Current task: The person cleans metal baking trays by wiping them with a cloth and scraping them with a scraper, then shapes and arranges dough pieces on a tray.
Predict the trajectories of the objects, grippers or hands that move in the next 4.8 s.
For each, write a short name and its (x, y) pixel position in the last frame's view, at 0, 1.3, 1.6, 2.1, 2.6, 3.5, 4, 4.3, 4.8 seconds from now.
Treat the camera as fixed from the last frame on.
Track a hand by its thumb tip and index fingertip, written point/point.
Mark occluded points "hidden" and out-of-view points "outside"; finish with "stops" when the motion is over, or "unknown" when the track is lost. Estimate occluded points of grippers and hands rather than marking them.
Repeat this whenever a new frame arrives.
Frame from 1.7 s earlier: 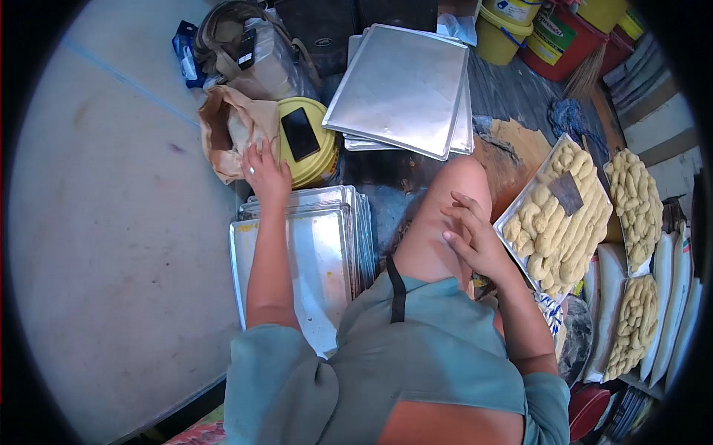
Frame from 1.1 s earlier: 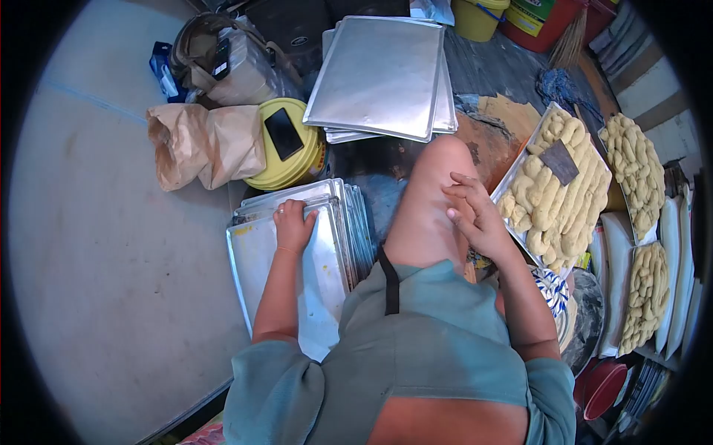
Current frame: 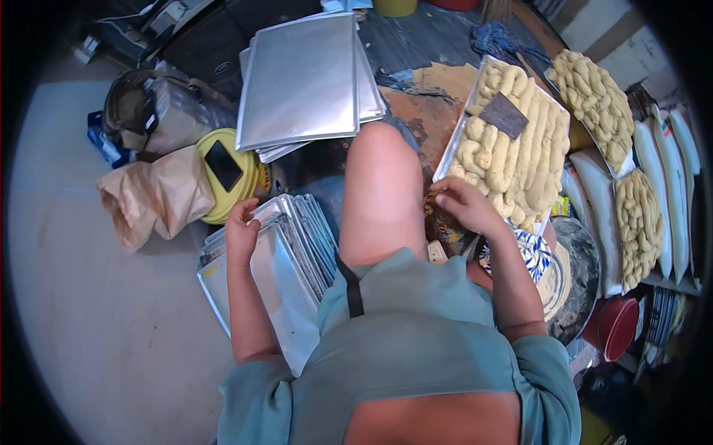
metal baking tray: (265, 298) (265, 298) (267, 297) (265, 301) (225, 281) (335, 39) (376, 63) (338, 80) (336, 89)
yellow patterned cloth: (443, 220) hidden hidden hidden (442, 229) (459, 193) (500, 184) (497, 148) (333, 111)
left hand: (258, 220)/(256, 203) (268, 234)/(264, 224) (270, 232)/(264, 224) (269, 225)/(258, 229) (158, 182)/(158, 191) unknown
right hand: (439, 200)/(435, 190) (416, 219)/(415, 212) (418, 216)/(417, 209) (424, 223)/(422, 217) (434, 218)/(434, 216) (491, 125)/(468, 127) (519, 123)/(495, 108) (514, 80)/(511, 84) (297, 187)/(283, 106)

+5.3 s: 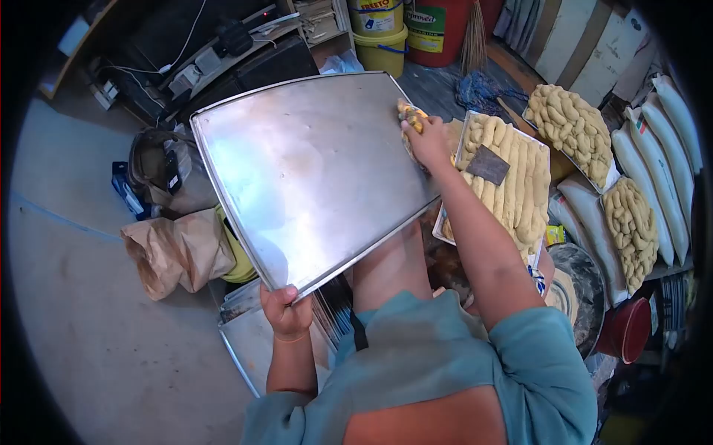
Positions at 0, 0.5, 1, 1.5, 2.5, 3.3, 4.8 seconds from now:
metal baking tray: (317, 178) (302, 168) (315, 175) (326, 157) (314, 167) (279, 178) (385, 136)
yellow patterned cloth: (412, 125) (409, 132) (301, 94) (321, 152) (315, 143) (334, 72) (477, 140)
left hand: (289, 293)/(277, 247) (274, 282)/(266, 243) (280, 299)/(271, 253) (288, 269)/(282, 227) (287, 269)/(283, 231) (250, 304)/(244, 269) (269, 213)/(299, 178)
right hand: (394, 130)/(404, 118) (401, 142)/(412, 128) (270, 108)/(277, 82) (304, 180)/(299, 145) (303, 169)/(302, 136) (307, 73)/(318, 54) (462, 143)/(443, 140)

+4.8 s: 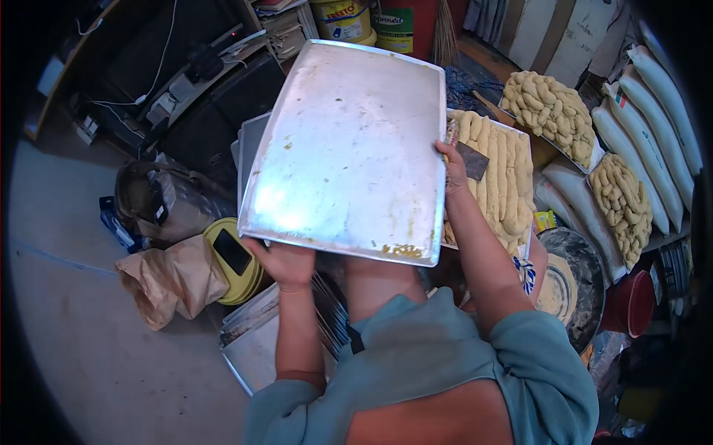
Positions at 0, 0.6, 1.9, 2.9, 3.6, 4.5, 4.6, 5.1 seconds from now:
metal baking tray: (351, 150) (304, 172) (323, 179) (314, 174) (318, 174) (333, 184) stops
yellow patterned cloth: (450, 139) (428, 164) (407, 246) stops
dark flat scraper: (472, 161) (472, 161) (473, 138) (390, 245) (372, 254) (370, 181) (373, 161) (335, 216)
left hand: (251, 237)/(276, 200) (244, 243)/(254, 219) (265, 234)/(277, 211) (263, 226)/(275, 204) (270, 231)/(282, 207) (271, 253)/(283, 224) (271, 261)/(283, 232) (280, 254)/(289, 229)
right hand: (436, 144)/(417, 142) (416, 169)/(430, 150) (491, 134)/(489, 129) (393, 278)/(376, 255) (369, 291)/(356, 260) (363, 193)/(362, 170) (367, 168)/(364, 149) (346, 231)/(332, 206)

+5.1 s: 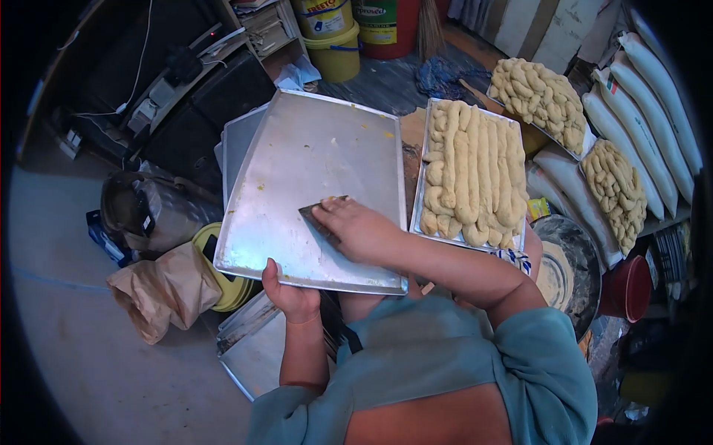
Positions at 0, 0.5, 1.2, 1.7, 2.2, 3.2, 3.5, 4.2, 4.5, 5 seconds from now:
metal baking tray: (319, 191) (309, 204) (298, 205) (301, 197) (304, 205) (300, 202) (295, 194) (299, 204) stops
dark flat scraper: (323, 218) (341, 133) (333, 126) (274, 184) (326, 104) (323, 130) (302, 193) (358, 142) (359, 138) (456, 147)
left hand: (268, 263)/(276, 234) (251, 288)/(259, 254) (248, 287)/(253, 253) (280, 287)/(272, 245) (271, 299)/(269, 259) (251, 298)/(250, 258) (246, 285)/(247, 248) (252, 279)/(256, 245) stops
right hand: (334, 233)/(319, 208) (341, 139)/(337, 120) (323, 134)/(327, 121) (269, 203)/(266, 168) (314, 108)/(324, 88) (307, 146)/(318, 115) (295, 217)/(289, 177) (365, 134)/(373, 142) (372, 134)/(379, 144) (469, 158)/(469, 149)

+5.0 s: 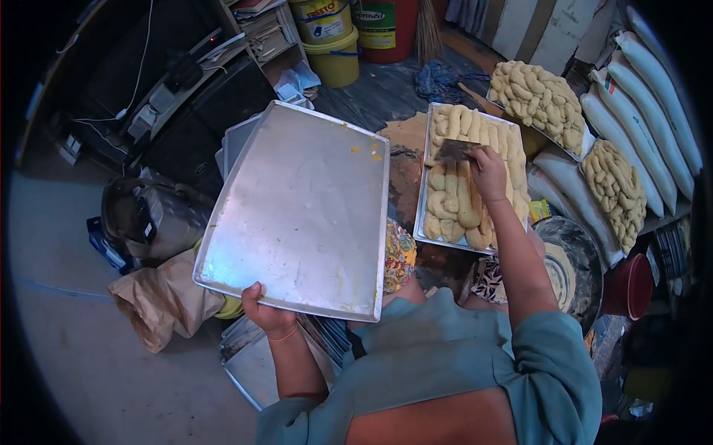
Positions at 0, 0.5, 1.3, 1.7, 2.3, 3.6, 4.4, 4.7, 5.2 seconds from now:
metal baking tray: (301, 209) (293, 201) (295, 185) (287, 191) (293, 186) (297, 187) (258, 176) (267, 179) (288, 179)
yellow patterned cloth: (399, 256) (395, 262) (230, 221) (241, 141) (248, 136) (226, 229) (366, 200) (371, 167) (372, 138)
left hand: (254, 287)/(255, 253) (243, 275)/(244, 243) (256, 276)/(248, 234) (252, 291)/(245, 248) (263, 275)/(252, 233) (209, 274)/(212, 231) (200, 258)/(203, 229) (205, 261)/(206, 233) (291, 242)/(295, 218)
right hand: (472, 163)/(471, 154) (379, 278)/(371, 241) (239, 227)/(214, 218) (254, 158)/(249, 141) (265, 159)/(253, 140) (250, 266)/(220, 258) (376, 218)/(356, 213) (375, 163)/(367, 154) (380, 149)/(383, 126)

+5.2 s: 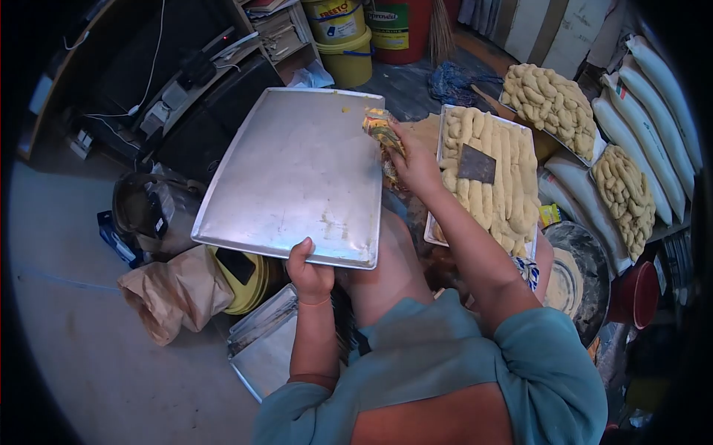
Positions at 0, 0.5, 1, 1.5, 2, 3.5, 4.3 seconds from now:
metal baking tray: (301, 178) (299, 180) (291, 184) (311, 188) (304, 188) (301, 216) (295, 223)
yellow patterned cloth: (385, 140) (370, 212) (391, 180) (334, 236) (329, 248) (300, 205) (286, 182)
left hand: (302, 241)/(307, 217) (276, 245)/(286, 219) (269, 262)/(277, 228) (265, 255)/(300, 224) (261, 255)/(287, 226) (261, 303)/(271, 266) (263, 337)/(269, 298)
right hand: (393, 150)/(396, 127) (381, 230)/(356, 224) (400, 194)/(379, 182) (339, 259)/(307, 243) (335, 278)/(305, 266) (307, 225)/(276, 210) (289, 197)/(256, 175)

